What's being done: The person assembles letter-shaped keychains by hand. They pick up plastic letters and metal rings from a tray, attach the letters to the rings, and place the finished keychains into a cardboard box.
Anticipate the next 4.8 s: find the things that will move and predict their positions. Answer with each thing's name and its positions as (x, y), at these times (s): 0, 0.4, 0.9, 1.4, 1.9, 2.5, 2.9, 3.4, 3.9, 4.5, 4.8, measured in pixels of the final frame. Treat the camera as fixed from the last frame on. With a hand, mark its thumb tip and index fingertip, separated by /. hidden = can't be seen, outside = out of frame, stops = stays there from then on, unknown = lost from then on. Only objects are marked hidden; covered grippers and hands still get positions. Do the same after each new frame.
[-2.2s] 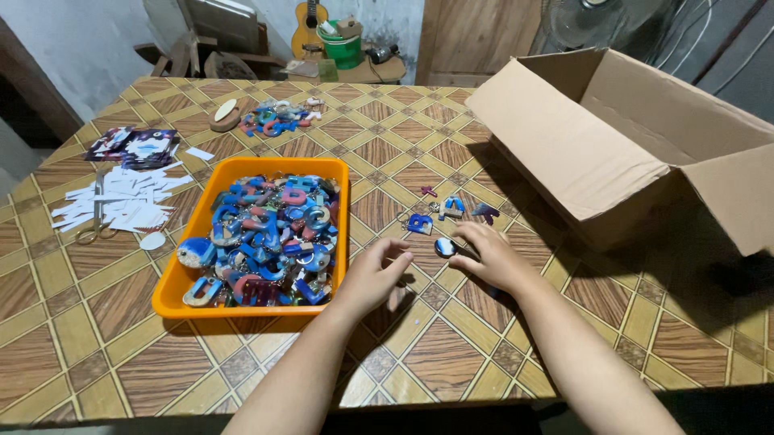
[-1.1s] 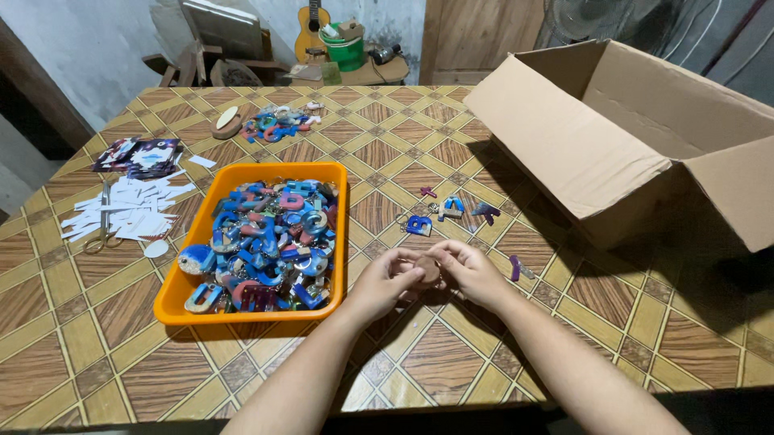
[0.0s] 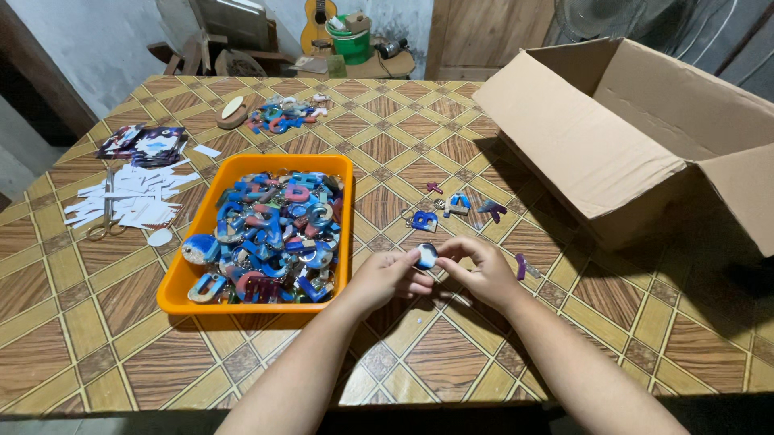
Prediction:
round blue-and-white resin disc with brown back: (424, 256) (432, 256) (431, 260) (443, 244) (471, 226) (478, 225) (600, 124) hidden hidden hidden hidden
blue and grey resin letter A: hidden hidden hidden hidden hidden (495, 282) (495, 282) (495, 282) (494, 279) (427, 245) (423, 248)
left hand: (420, 248)/(429, 264) (428, 267)/(438, 274) (425, 278)/(437, 244) (413, 259)/(418, 232) (404, 245)/(424, 251) (415, 271)/(421, 246) (416, 267)/(418, 249) (417, 260)/(421, 255) (419, 267)/(422, 253) (413, 263)/(412, 244) (427, 263)/(414, 239)
right hand: (438, 262)/(436, 251) (431, 275)/(434, 239) (433, 278)/(434, 246) (434, 266)/(439, 239) (492, 226)/(463, 221) (471, 242)/(482, 209) (585, 146)/(618, 115) (640, 132)/(665, 163) (490, 301)/(500, 256) (421, 267)/(420, 225) (424, 270)/(418, 228)

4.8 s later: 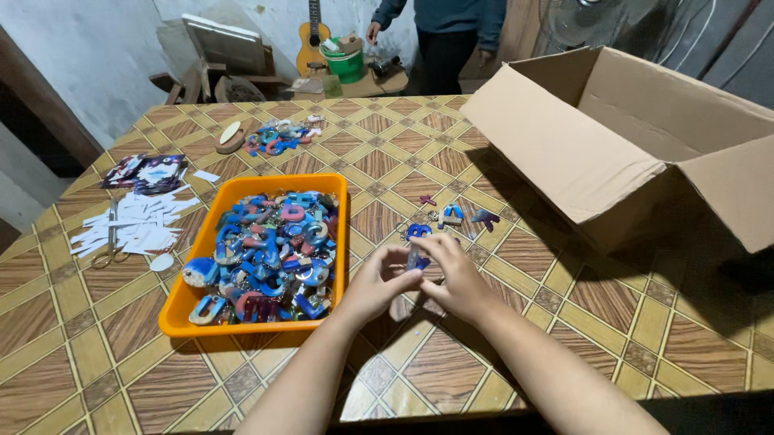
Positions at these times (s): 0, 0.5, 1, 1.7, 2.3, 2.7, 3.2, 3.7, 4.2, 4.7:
blue and grey resin letter A: (416, 259) (418, 261) (430, 265) (415, 256) (416, 267) (415, 250) (417, 246) (411, 250) (409, 245) (417, 241)
left hand: (420, 274)/(408, 251) (416, 269)/(408, 248) (422, 280)/(401, 238) (417, 275)/(398, 229) (420, 272)/(416, 260) (415, 266)/(410, 246) (410, 261)/(405, 247) (410, 257)/(400, 238) (400, 252)/(391, 237) (401, 254)/(403, 245)
right hand: (418, 281)/(410, 239) (430, 248)/(415, 244) (430, 245)/(425, 245) (413, 279)/(412, 236) (429, 262)/(410, 251) (425, 260)/(413, 242) (428, 262)/(424, 238) (414, 280)/(419, 239) (420, 262)/(420, 242) (435, 245)/(429, 240)

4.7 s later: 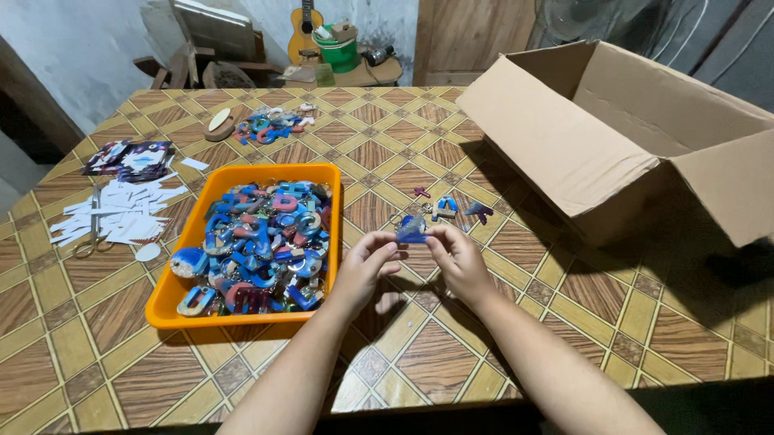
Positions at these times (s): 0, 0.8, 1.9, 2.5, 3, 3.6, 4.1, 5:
blue and grey resin letter A: (411, 232) (596, 90) hidden hidden hidden hidden hidden hidden
purple and clear resin letter: (444, 232) (444, 232) hidden (416, 243) (407, 244) (406, 234) (408, 236) (404, 244)
left hand: (395, 244)/(397, 236) (396, 250)/(400, 244) (398, 251)/(404, 248) (411, 262)/(401, 242) (401, 245)/(401, 231) (389, 239)/(398, 225) (391, 240)/(396, 217) (401, 246)/(399, 228)
right hand: (429, 236)/(423, 231) (618, 87)/(615, 85) (434, 246)/(420, 233) (422, 245)/(418, 230) (415, 255)/(413, 245) (417, 239)/(403, 247) (415, 241)/(397, 253) (417, 253)/(417, 246)

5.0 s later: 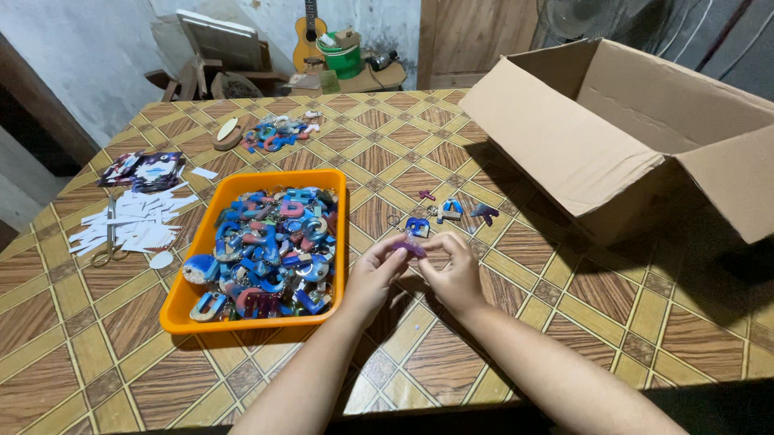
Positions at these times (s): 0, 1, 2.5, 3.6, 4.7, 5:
purple and clear resin letter: (409, 248) (400, 242) (405, 243) (424, 235) (454, 207) (574, 125)
left hand: (405, 250)/(403, 232) (398, 244)/(393, 229) (398, 245)/(396, 231) (373, 236)/(385, 237) (389, 244)/(394, 241) (389, 246)/(391, 241)
right hand: (422, 256)/(422, 250) (405, 259)/(416, 250) (420, 247)/(404, 259) (438, 231)/(418, 250) (458, 211)/(459, 196) (577, 136)/(577, 120)

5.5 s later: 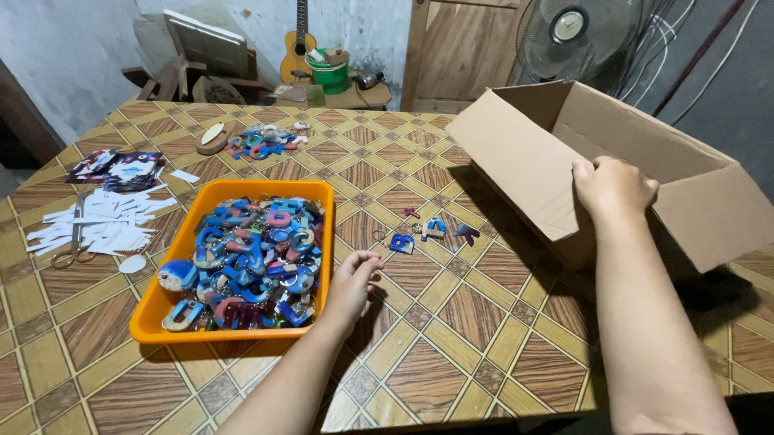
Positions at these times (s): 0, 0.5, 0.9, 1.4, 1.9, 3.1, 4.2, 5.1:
blue letter B keychain: (402, 244) (402, 244) (405, 252) (401, 245) (399, 275) (379, 277) (384, 265) (393, 260)
left hand: (376, 261)/(380, 261) (373, 258)/(376, 253) (376, 260)/(373, 252) (380, 262)/(374, 244) (379, 253)/(379, 249) (354, 244)/(362, 243) (334, 241)/(349, 239) (390, 266)/(381, 252)
right hand: (579, 161)/(590, 173) (404, 246)/(410, 218) (403, 265)/(403, 241) (399, 261)/(400, 232) (417, 237)/(402, 242) (394, 276)/(388, 272) (386, 286)/(384, 242) (388, 280)/(400, 245)

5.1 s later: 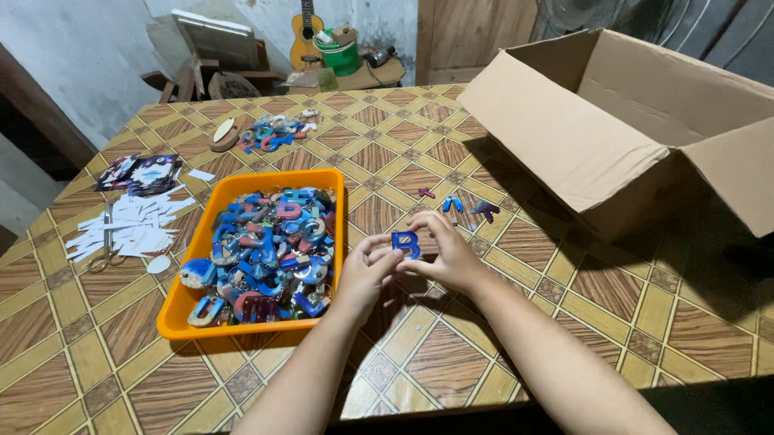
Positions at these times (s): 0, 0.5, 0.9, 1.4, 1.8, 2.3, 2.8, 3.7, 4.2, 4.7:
blue letter B keychain: (405, 245) (391, 237) (259, 208) hidden hidden hidden hidden hidden hidden hidden
blue and beige letter T keychain: (444, 221) (444, 221) (444, 221) (441, 230) (418, 230) (393, 252) (387, 258) (393, 252) (400, 244) (373, 239)
left hand: (401, 252)/(393, 238) (386, 250)/(385, 227) (258, 219)/(249, 202) (293, 221)/(292, 208) (410, 259)/(385, 228) (373, 241)/(357, 218) (370, 235)/(351, 218) (369, 232)/(358, 218) (377, 238)/(392, 235) (368, 234)/(363, 222)
right hand: (400, 267)/(410, 230) (464, 210)/(461, 206) (462, 225)/(461, 209) (449, 231)/(448, 226) (432, 229)/(431, 238) (398, 261)/(396, 267) (397, 270)/(387, 267) (402, 272)/(408, 252) (405, 255)/(413, 244) (394, 266)/(390, 260)

